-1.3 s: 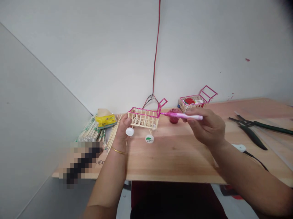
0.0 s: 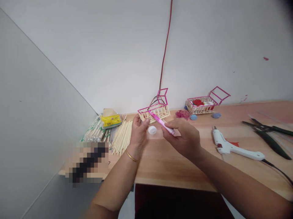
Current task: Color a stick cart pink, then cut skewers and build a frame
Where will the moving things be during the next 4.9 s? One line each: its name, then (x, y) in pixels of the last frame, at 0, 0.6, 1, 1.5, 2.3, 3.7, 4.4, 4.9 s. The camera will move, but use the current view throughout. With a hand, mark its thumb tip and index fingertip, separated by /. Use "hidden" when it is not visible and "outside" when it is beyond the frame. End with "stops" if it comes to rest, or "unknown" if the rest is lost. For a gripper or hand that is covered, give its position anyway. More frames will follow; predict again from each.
pink and white paintbrush: (162, 122) (167, 120) (170, 118) (167, 119) (168, 118) (168, 119) (169, 119) (174, 117)
right hand: (165, 129)/(166, 128) (169, 125)/(170, 124) (171, 123)/(173, 123) (169, 124)/(170, 123) (170, 123)/(171, 122) (170, 124)/(171, 124) (172, 124)/(172, 124) (176, 121)/(178, 119)

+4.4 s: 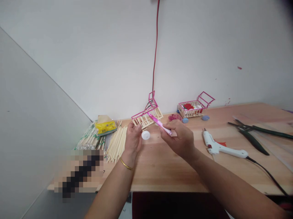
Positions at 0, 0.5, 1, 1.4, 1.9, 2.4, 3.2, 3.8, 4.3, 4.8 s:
pink and white paintbrush: (160, 123) (165, 122) (169, 118) (170, 118) (169, 118) (159, 124) (156, 127) (156, 128) (159, 125) (156, 127)
right hand: (163, 128)/(163, 128) (167, 125)/(168, 124) (172, 122)/(173, 120) (172, 122)/(173, 121) (172, 122)/(173, 121) (162, 130)/(163, 128) (159, 131)/(160, 129) (158, 133)/(158, 132) (162, 130)/(162, 128) (159, 132)/(159, 131)

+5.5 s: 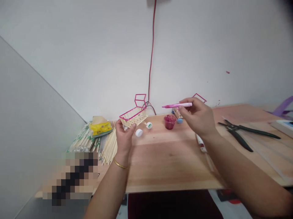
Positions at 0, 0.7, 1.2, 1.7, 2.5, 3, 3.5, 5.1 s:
pink-rimmed stick cart with white wheels: (134, 117) (139, 120) (140, 120) (143, 122) stops
pink and white paintbrush: (178, 105) (174, 117) (175, 116) (172, 118) (164, 123) (161, 125) (161, 127) (164, 126)
left hand: (135, 125)/(126, 119) (142, 128)/(130, 119) (143, 128)/(131, 119) (145, 130)/(133, 120) (147, 130)/(135, 120) (147, 130)/(136, 120) (147, 131)/(133, 120) (147, 131)/(133, 120)
right hand: (180, 109)/(180, 105) (175, 115)/(176, 117) (176, 115)/(176, 116) unknown

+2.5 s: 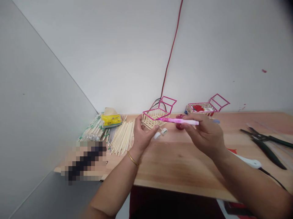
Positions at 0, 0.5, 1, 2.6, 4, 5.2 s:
pink and white paintbrush: (179, 121) (175, 123) (176, 124) (178, 124) (177, 123) (196, 113)
left hand: (158, 126)/(146, 115) (158, 126)/(147, 115) (157, 127)/(144, 114) (158, 127)/(144, 114) (163, 132)/(154, 117) (155, 126)/(142, 114)
right hand: (182, 124)/(182, 120) (180, 125)/(179, 121) (181, 128)/(179, 126) (182, 127)/(182, 124) (182, 129)/(181, 124) (202, 115)/(203, 111)

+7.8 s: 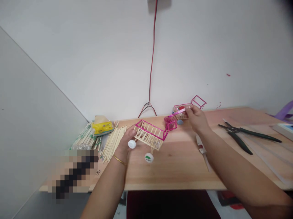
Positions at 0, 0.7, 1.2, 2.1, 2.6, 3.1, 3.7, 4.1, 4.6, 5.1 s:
pink-rimmed stick cart with white wheels: (149, 135) (152, 143) (150, 142) (153, 151) (147, 142) (141, 123) (144, 124) stops
pink and white paintbrush: (179, 113) (169, 126) (172, 129) (167, 122) (175, 113) (174, 118) (174, 120) (174, 120) (174, 120) (167, 132)
small cup of pink paint: (170, 123) (170, 123) (170, 123) (170, 123) (170, 123) (170, 123) (170, 123) (170, 123) (169, 124) (163, 138)
left hand: (136, 130)/(143, 124) (140, 133)/(149, 131) (138, 133)/(147, 130) (140, 139)/(150, 135) (133, 134)/(143, 129) (137, 127)/(135, 119) (144, 133)/(136, 123) (145, 137)/(135, 122) (144, 138)/(136, 127) (144, 136)/(136, 127)
right hand: (185, 106)/(183, 110) (174, 120)/(173, 121) (176, 122)/(174, 124) (175, 117)/(173, 117) (183, 109)/(180, 109) (176, 116)/(175, 117) (171, 123)/(176, 109) (169, 126)/(172, 110) (170, 124)/(172, 111) (168, 142)/(159, 125)

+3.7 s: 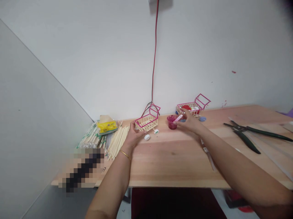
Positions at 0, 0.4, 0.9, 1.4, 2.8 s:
pink and white paintbrush: (177, 119) (178, 119) (178, 119) (171, 131) (172, 133)
small cup of pink paint: (173, 122) (173, 122) (173, 123) (167, 137) (168, 138)
left hand: (147, 132)/(139, 122) (149, 136)/(138, 121) (147, 137)/(140, 126) (147, 135)/(140, 126) (148, 134)/(144, 126)
right hand: (174, 122)/(179, 108) (172, 125)/(175, 110) (174, 124)/(176, 110) (171, 141)/(162, 124) (179, 116)/(175, 114)

